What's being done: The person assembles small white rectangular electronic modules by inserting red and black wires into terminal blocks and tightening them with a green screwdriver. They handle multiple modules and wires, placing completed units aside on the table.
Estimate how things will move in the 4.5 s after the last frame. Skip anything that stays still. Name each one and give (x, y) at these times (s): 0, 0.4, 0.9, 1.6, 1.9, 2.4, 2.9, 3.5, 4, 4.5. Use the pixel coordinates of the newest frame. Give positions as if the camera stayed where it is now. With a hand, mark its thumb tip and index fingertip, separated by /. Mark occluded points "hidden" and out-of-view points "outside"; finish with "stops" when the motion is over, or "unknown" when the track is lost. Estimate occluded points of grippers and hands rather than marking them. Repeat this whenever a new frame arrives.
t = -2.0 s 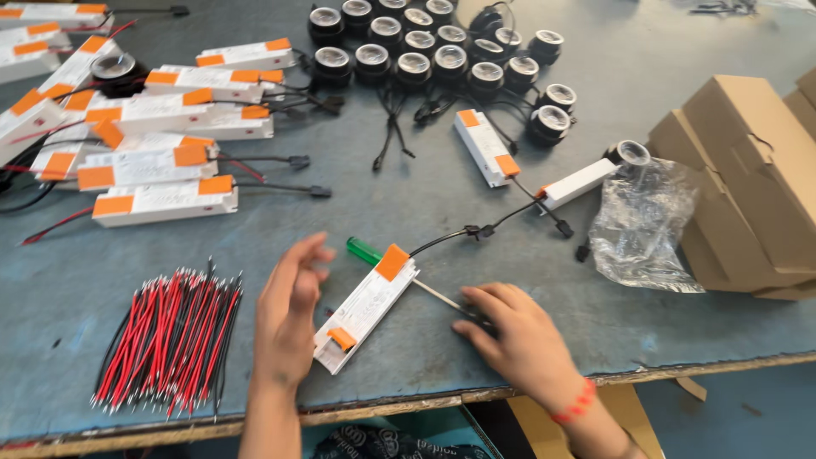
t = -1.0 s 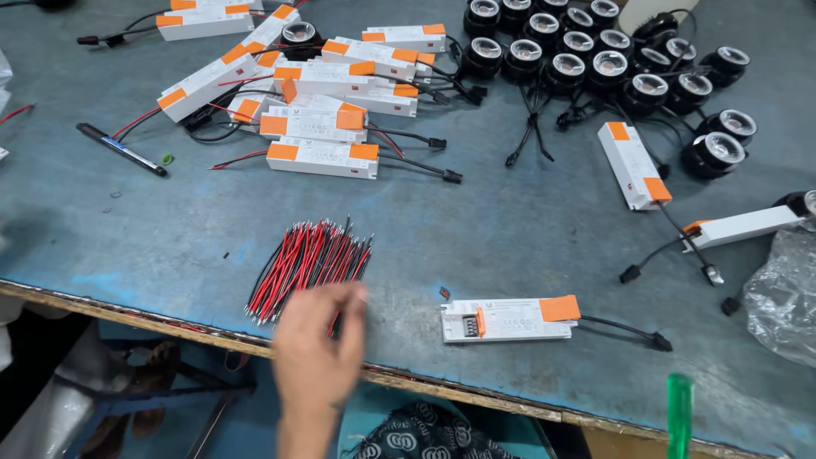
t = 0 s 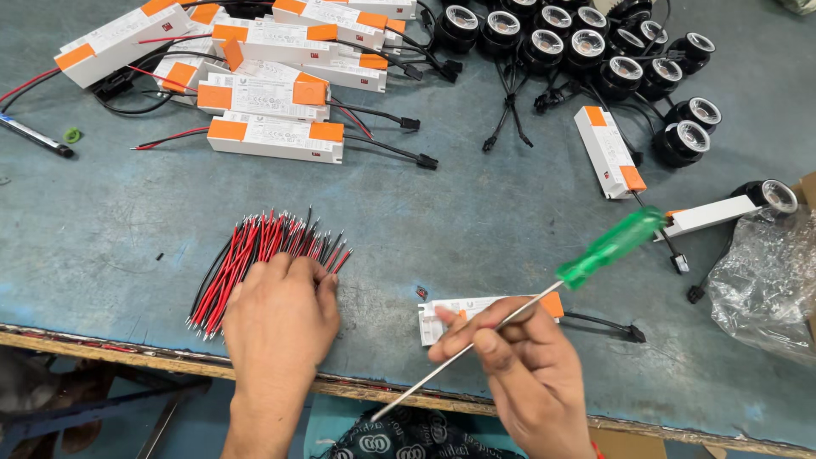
green-handled screwdriver: (542, 293) (609, 286) (640, 284) (705, 320) (670, 310) (662, 304) (619, 309) (638, 295) (759, 407) (774, 408)
white module with orange end caps: (490, 317) (524, 308) (529, 302) (528, 302) (527, 302) (528, 301) (530, 300) (534, 303) (521, 301) (521, 301)
short red wire: (339, 264) (381, 257) (469, 286) hidden hidden hidden (504, 319) (481, 310) (459, 302) (459, 302)
left hand: (333, 281)/(317, 283) (374, 290)/(381, 273) (500, 344)/(476, 292) (495, 333)/(485, 328) (494, 334)/(484, 333) (492, 338)/(484, 335) (493, 337)/(484, 334) (497, 335)/(492, 329) (333, 277)/(324, 273) (326, 255)/(314, 261)
right hand: (491, 335)/(485, 322) (554, 311)/(549, 301) (585, 317)/(582, 305) (608, 314)/(635, 301) (586, 311)/(609, 299) (582, 309)/(601, 296) (550, 308)/(577, 304) (568, 307)/(586, 302) (662, 380)/(682, 367) (643, 381)/(659, 369)

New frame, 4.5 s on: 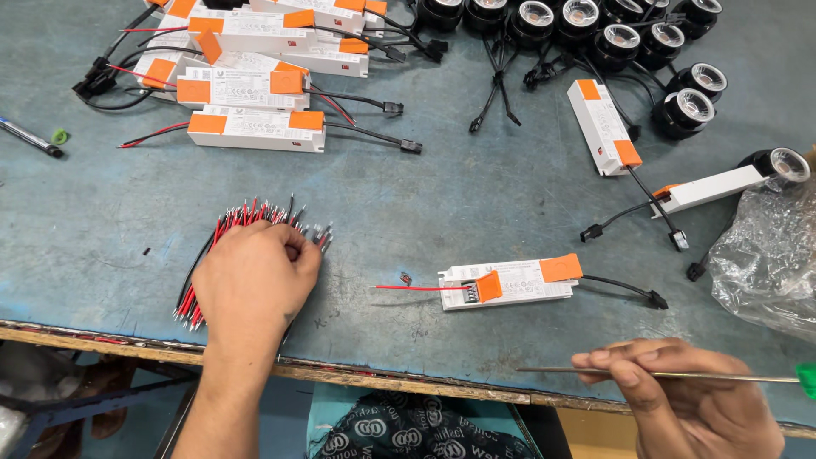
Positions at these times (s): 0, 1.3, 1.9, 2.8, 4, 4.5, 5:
green-handled screwdriver: (765, 379) (617, 275) (607, 266) (593, 270) (487, 262) (487, 269) (485, 271)
white module with orange end caps: (509, 283) (509, 283) (509, 283) (509, 283) (495, 268) stops
short red wire: (418, 288) (418, 288) (418, 288) (418, 288) (418, 288) (418, 288) (418, 263)
short black wire: (294, 251) (444, 294) (451, 287) (464, 285) (415, 275) (413, 287) (405, 266)
left hand: (304, 241)/(293, 249) (440, 303)/(430, 299) (445, 297)/(434, 295) (445, 306)/(444, 296) (414, 265)/(409, 299) (413, 293)/(421, 270) (399, 272)/(394, 262)
right hand: (630, 356)/(646, 343) (526, 275)/(547, 266) (518, 271)/(541, 263) (508, 276)/(528, 269) (517, 280)/(516, 242) (514, 279)/(512, 243) (510, 282)/(511, 245)

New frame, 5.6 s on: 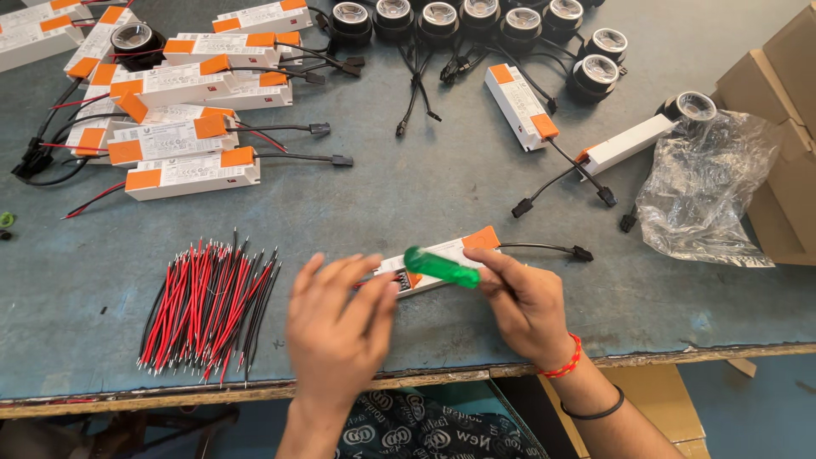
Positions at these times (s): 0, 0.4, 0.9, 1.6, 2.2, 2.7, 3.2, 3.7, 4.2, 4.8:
green-handled screwdriver: (477, 279) (484, 275) (491, 281) (420, 305) (476, 395) (489, 396) (510, 399) (507, 393) (480, 401) (476, 374)
white module with orange end caps: (439, 261) (440, 262) (415, 258) (430, 266) (457, 285) (453, 294) (456, 304) (462, 294) (458, 289) (120, 81)
short red wire: (368, 278) (384, 275) hidden hidden (457, 377) (450, 384) (464, 399) (469, 384) (461, 391) outside
short black wire: hidden hidden hidden hidden hidden hidden hidden hidden (471, 393) outside
left hand: (388, 290)/(381, 281) (383, 261)/(372, 237) (368, 264)/(369, 242) (422, 308)/(398, 259) (452, 345)/(458, 300) (476, 356)/(456, 319) (469, 357)/(467, 339) (490, 359)/(464, 327) (474, 330)/(457, 299) (107, 120)/(39, 89)
right hand: (480, 275)/(472, 250) (481, 272)/(473, 251) (484, 273)/(475, 254) (443, 320)/(442, 282) (455, 330)/(468, 297) (469, 330)/(467, 315) (483, 343)/(481, 343) (473, 345)/(482, 318) (469, 313)/(487, 294) (458, 297)/(482, 283)

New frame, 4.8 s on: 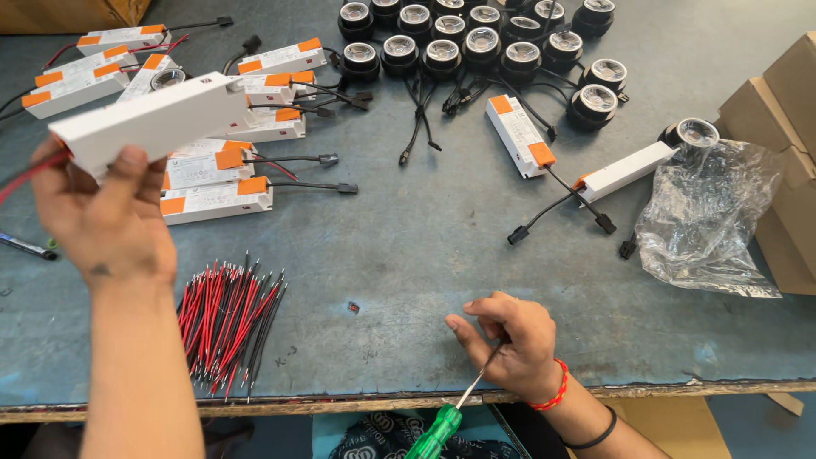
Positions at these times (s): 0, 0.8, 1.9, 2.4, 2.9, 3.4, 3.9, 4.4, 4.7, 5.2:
green-handled screwdriver: (464, 399) (437, 377) (523, 117) (484, 201) (514, 256) (531, 384) (535, 413) (538, 431) (551, 430) (551, 430)
white module with orange end caps: (150, 124) (167, 148) stops
white module with orange end caps: (519, 135) (519, 135) (513, 138) (440, 248) (413, 283) (403, 257) (413, 259) (417, 272) (418, 279) (421, 278)
short red wire: (23, 179) hidden hidden (83, 166) (83, 166) (83, 166) (83, 166) (83, 166) (83, 166) hidden
short black wire: (19, 173) hidden hidden (69, 168) (69, 168) (69, 168) (69, 168) hidden hidden hidden
left hand: (137, 157)/(84, 132) (268, 173)/(257, 157) (427, 230)/(424, 226) (376, 186)/(379, 187) (447, 284)/(441, 224) (429, 245)/(441, 227) (441, 259)/(441, 237) (433, 249)/(424, 243) (440, 257)/(433, 252) (440, 255)/(431, 249)
right hand: (450, 321)/(471, 309) (441, 317)/(462, 316) (535, 157)/(556, 136) (503, 253)/(494, 217) (531, 278)/(528, 265) (565, 386)/(537, 384) (520, 455)/(515, 437) outside/(541, 429) outside/(557, 434) outside/(558, 430)

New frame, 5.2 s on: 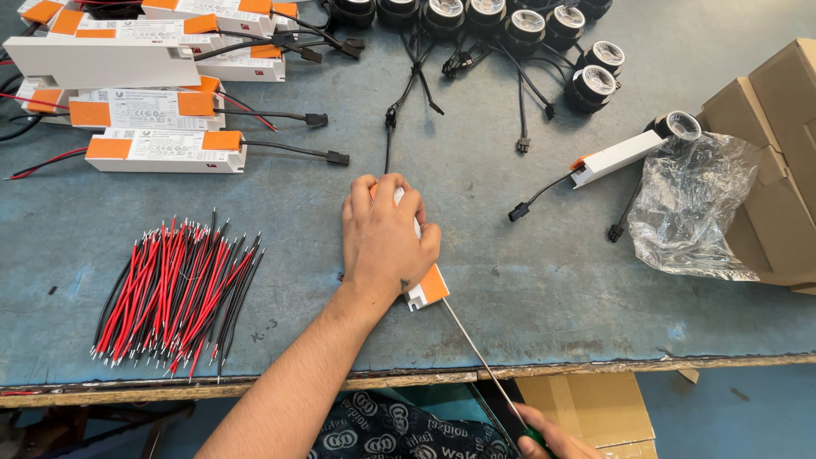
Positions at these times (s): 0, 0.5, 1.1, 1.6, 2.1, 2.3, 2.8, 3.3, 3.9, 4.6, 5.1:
green-handled screwdriver: (507, 400) (548, 378) (550, 372) (558, 362) (493, 386) (484, 389) (537, 375) (594, 322) (550, 288) (470, 323) (491, 302)
white module with orange end caps: (411, 249) (405, 246) (409, 247) (410, 242) (413, 243) (412, 242) (410, 244) (405, 282) (445, 298) (444, 301) (453, 312)
left hand: (426, 227)/(415, 219) (425, 231)/(416, 219) (424, 225)/(413, 207) (428, 223)/(417, 214) (429, 227)/(417, 220) (428, 225)/(417, 220) (431, 218)/(418, 217) (456, 262)/(443, 244) (408, 337)/(395, 278) (410, 310)/(380, 296) (357, 317)/(346, 303)
right hand: (521, 435)/(513, 400) (570, 416)/(554, 367) (577, 412)/(564, 362) (596, 406)/(574, 354) (503, 417)/(504, 392) (493, 419)/(495, 396) (549, 407)/(545, 372) (608, 359)/(599, 338) (545, 316)/(545, 294) (475, 336)/(485, 321) (493, 325)/(507, 309)

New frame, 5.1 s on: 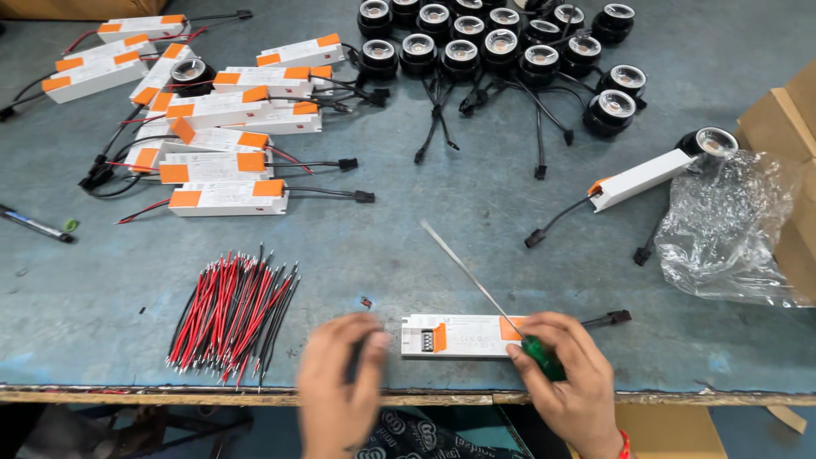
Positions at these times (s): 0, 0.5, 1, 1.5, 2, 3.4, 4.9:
green-handled screwdriver: (513, 326) (528, 314) (557, 314) (599, 316) (641, 310) (642, 309) (693, 307)
left hand: (381, 341)/(372, 328) (276, 299)/(265, 303) (260, 298)/(254, 296) (282, 307)/(273, 307) (268, 303)/(257, 300) (263, 282)/(252, 286) (311, 281)/(304, 269)
right hand: (516, 350)/(528, 334) (527, 345)/(540, 327) (563, 349)/(554, 333) (610, 377)/(599, 328) (657, 323)/(653, 296) (669, 317)/(660, 301) (731, 310)/(749, 296)

